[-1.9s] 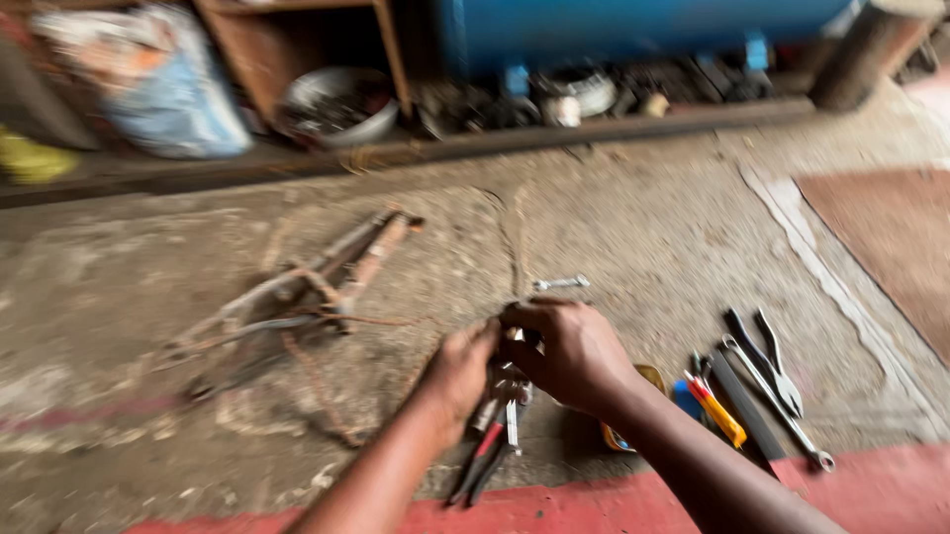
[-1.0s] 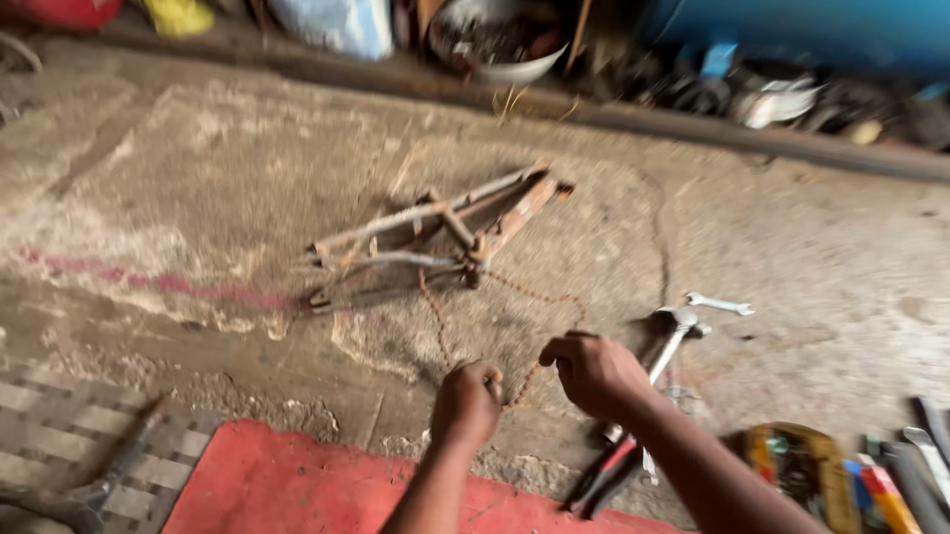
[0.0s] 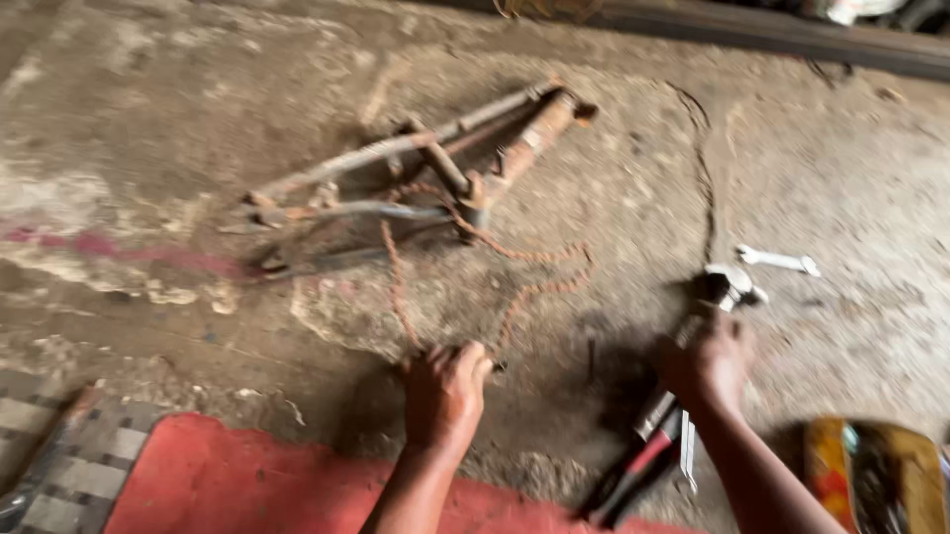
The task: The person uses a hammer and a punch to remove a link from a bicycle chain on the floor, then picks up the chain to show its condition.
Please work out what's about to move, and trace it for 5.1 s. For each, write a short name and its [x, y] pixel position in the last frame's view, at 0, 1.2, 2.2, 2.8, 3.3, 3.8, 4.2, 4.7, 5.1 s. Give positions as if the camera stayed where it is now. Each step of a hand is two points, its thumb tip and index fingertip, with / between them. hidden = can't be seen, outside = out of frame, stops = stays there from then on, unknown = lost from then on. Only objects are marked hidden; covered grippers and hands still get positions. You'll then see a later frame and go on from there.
steel claw hammer: [693, 341] [550, 372] [550, 378] [549, 375] [545, 375] [545, 379] [543, 375] [560, 357] [545, 352]
left hand: [489, 362]/[480, 358] [450, 367]/[466, 359] [468, 369]/[464, 365] [457, 370]/[457, 362] [457, 364]/[454, 351] [455, 368]/[449, 364] [455, 346]/[450, 350] [471, 357]/[459, 351] [464, 348]/[457, 347]
right hand: [661, 345]/[702, 309] [540, 382]/[540, 338] [544, 394]/[545, 337] [545, 393]/[542, 335] [538, 392]/[542, 337] [540, 397]/[539, 336] [538, 394]/[540, 342] [551, 377]/[541, 361] [537, 373]/[530, 367]

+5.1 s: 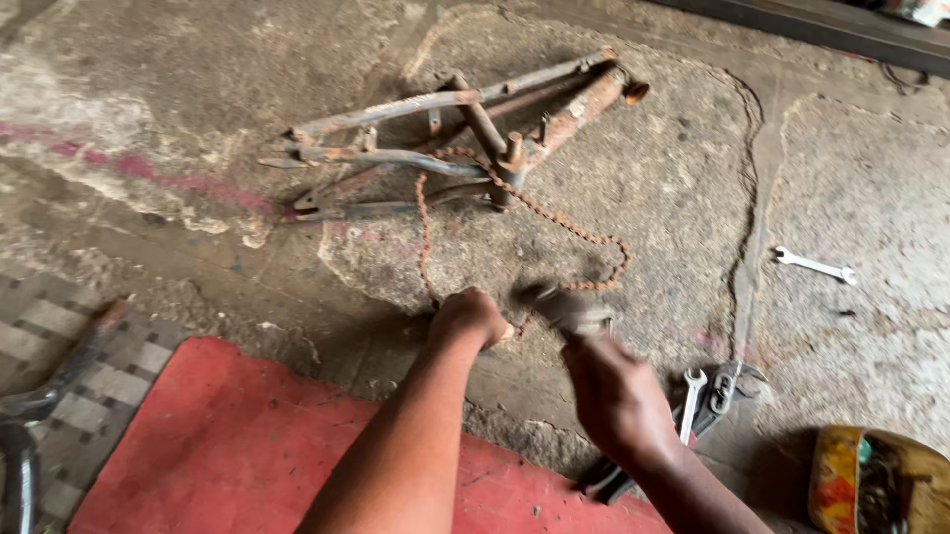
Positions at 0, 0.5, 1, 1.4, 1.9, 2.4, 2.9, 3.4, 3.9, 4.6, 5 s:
steel claw hammer: [582, 326] [577, 348] [675, 326] [681, 349] [681, 349] [688, 354] [685, 332] [596, 349] [588, 343] stops
thin nail punch: [609, 330] [609, 330] [586, 317] [568, 306] [546, 293] [530, 309] [531, 310] [533, 322] hidden hidden hidden
left hand: [491, 319]/[483, 317] [483, 325]/[478, 318] [511, 338]/[496, 348] [518, 338]/[518, 322] [547, 310]/[560, 307] [529, 315]/[530, 308] [530, 315]/[531, 313] [529, 324]/[528, 324] stops
right hand: [568, 348]/[561, 342] [579, 361]/[566, 346] [676, 336]/[684, 311] [592, 334]/[612, 302] [557, 309]/[551, 300] [679, 311]/[684, 295] [680, 339]/[687, 316] [590, 372]/[585, 311] [583, 365]/[568, 335] [597, 362]/[582, 330] [587, 367]/[569, 322]

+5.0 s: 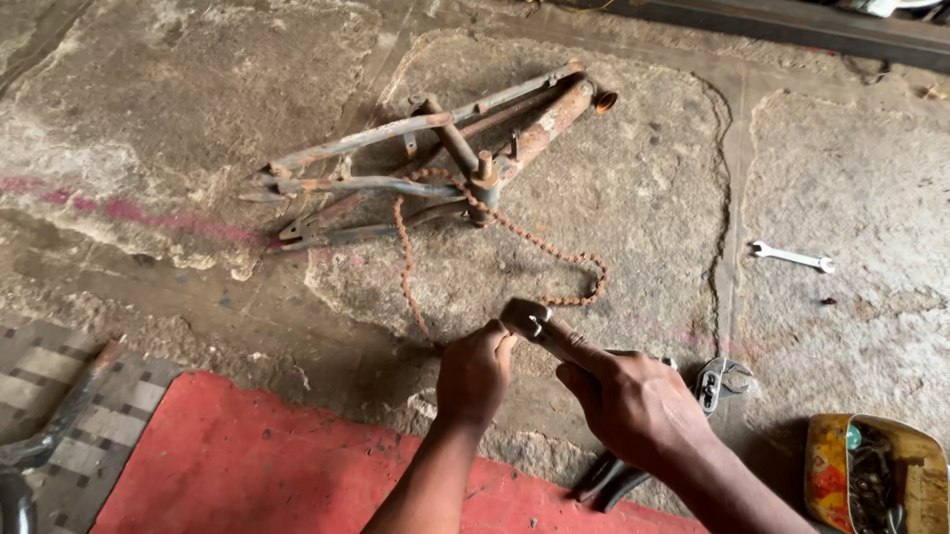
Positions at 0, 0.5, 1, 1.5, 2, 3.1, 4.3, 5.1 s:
steel claw hammer: [561, 347] [562, 346] [603, 327] [605, 319] [567, 354] [657, 341] [657, 383] [657, 383]
rusty bicycle chain: [494, 261] [498, 264] [495, 263] [497, 262] [499, 260] [485, 281] stops
yellow container of nuts and bolts: [876, 475] [876, 475] [876, 475] [876, 475] [876, 475] [876, 475] [936, 512] [938, 503]
left hand: [512, 331]/[508, 337] [513, 335]/[509, 337] [501, 327]/[507, 329] [512, 330]/[511, 332] [511, 337]/[510, 336] [561, 361]/[547, 326] [673, 445]/[624, 366] [669, 445]/[621, 366]
right hand: [567, 375]/[548, 331] [564, 369]/[557, 323] [597, 340]/[608, 290] [597, 338]/[614, 285] [568, 377]/[556, 329] [683, 348]/[691, 331] outside/[932, 515] [944, 499]/[939, 448]

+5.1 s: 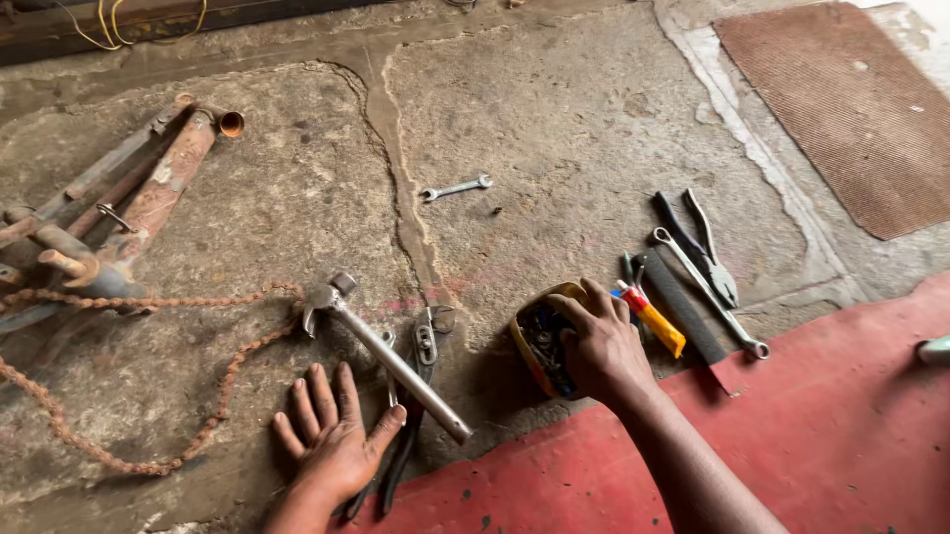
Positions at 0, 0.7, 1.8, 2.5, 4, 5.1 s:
steel claw hammer: [389, 359] [389, 359] [389, 359] [389, 359] [389, 359] [342, 332]
rusty bicycle chain: [141, 371] [141, 371] [141, 371] [141, 371] [141, 371] [140, 339]
yellow container of nuts and bolts: [558, 341] [561, 338] [516, 306] [509, 308] [523, 307] [523, 307]
left hand: [398, 411]/[336, 366] [400, 409]/[340, 360] [401, 412]/[338, 365] [401, 415]/[333, 364] [292, 370]/[308, 356] [172, 402]/[175, 393]
right hand: [564, 335]/[548, 298] [559, 339]/[564, 299] [527, 315]/[497, 323] [511, 305]/[501, 295] [274, 357]/[282, 336] [335, 341]/[351, 309]

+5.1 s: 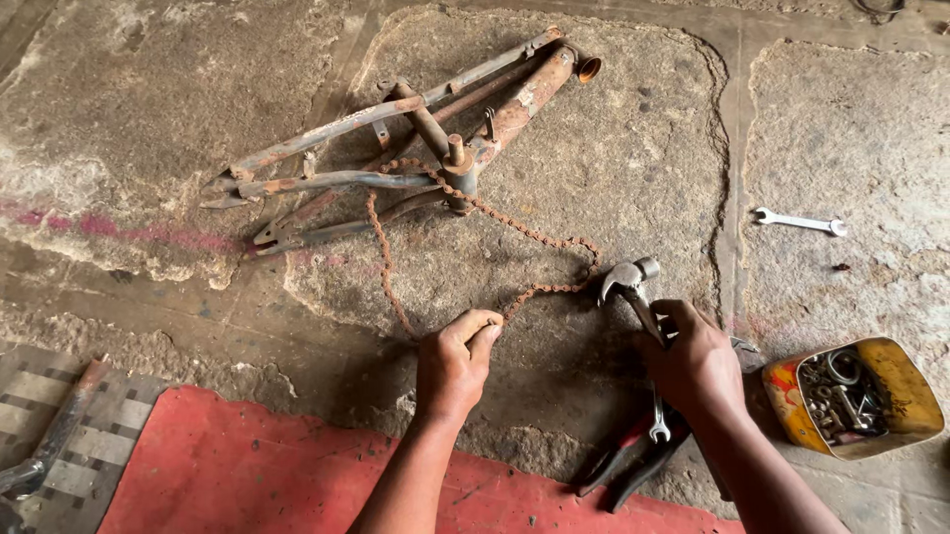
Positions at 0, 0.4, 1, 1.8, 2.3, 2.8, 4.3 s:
steel claw hammer: [656, 334] [646, 324] [543, 351] [584, 330] [641, 329] [630, 331] [556, 324]
left hand: [495, 326]/[497, 318] [499, 332]/[502, 326] [496, 332]/[498, 337] [482, 326]/[491, 323] [484, 339]/[491, 340] [494, 325]/[502, 333] [497, 326]/[497, 324]
right hand: [640, 337]/[662, 311] [635, 329]/[639, 299] [543, 372]/[532, 333] [573, 341]/[583, 310] [622, 336]/[642, 294] [611, 344]/[627, 306] [549, 353]/[548, 322]

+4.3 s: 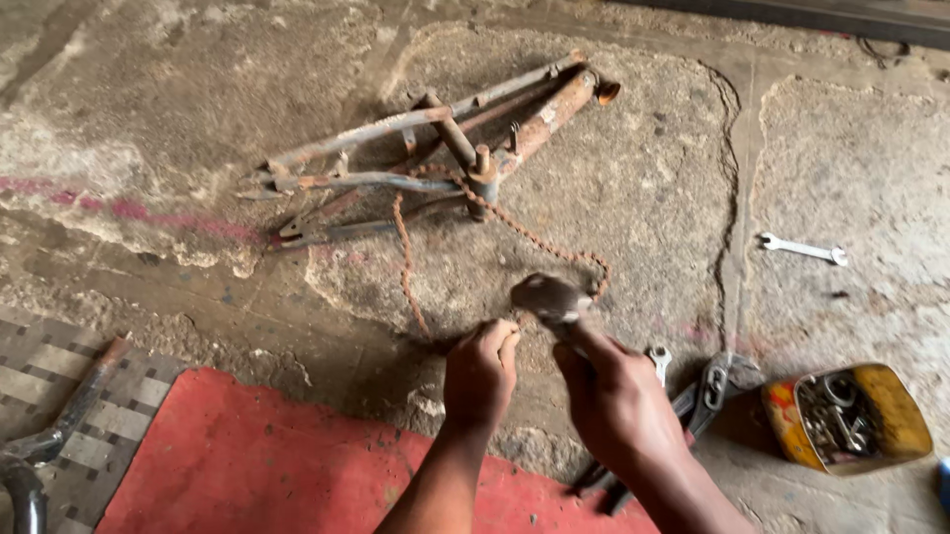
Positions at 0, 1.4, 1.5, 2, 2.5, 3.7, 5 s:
steel claw hammer: [572, 329] [752, 421] [779, 406] [656, 398] [671, 407] [647, 387] [666, 399]
left hand: [512, 332]/[512, 330] [592, 349]/[594, 342] [590, 345]/[583, 329] [601, 375]/[573, 332] [585, 370]/[571, 326] [591, 366]/[566, 327] [590, 366]/[561, 325]
right hand: [563, 358]/[563, 328] [739, 368]/[729, 364] [767, 355]/[771, 349] [640, 364]/[644, 343] [653, 357]/[646, 345] [619, 354]/[621, 336] [653, 353]/[655, 361]

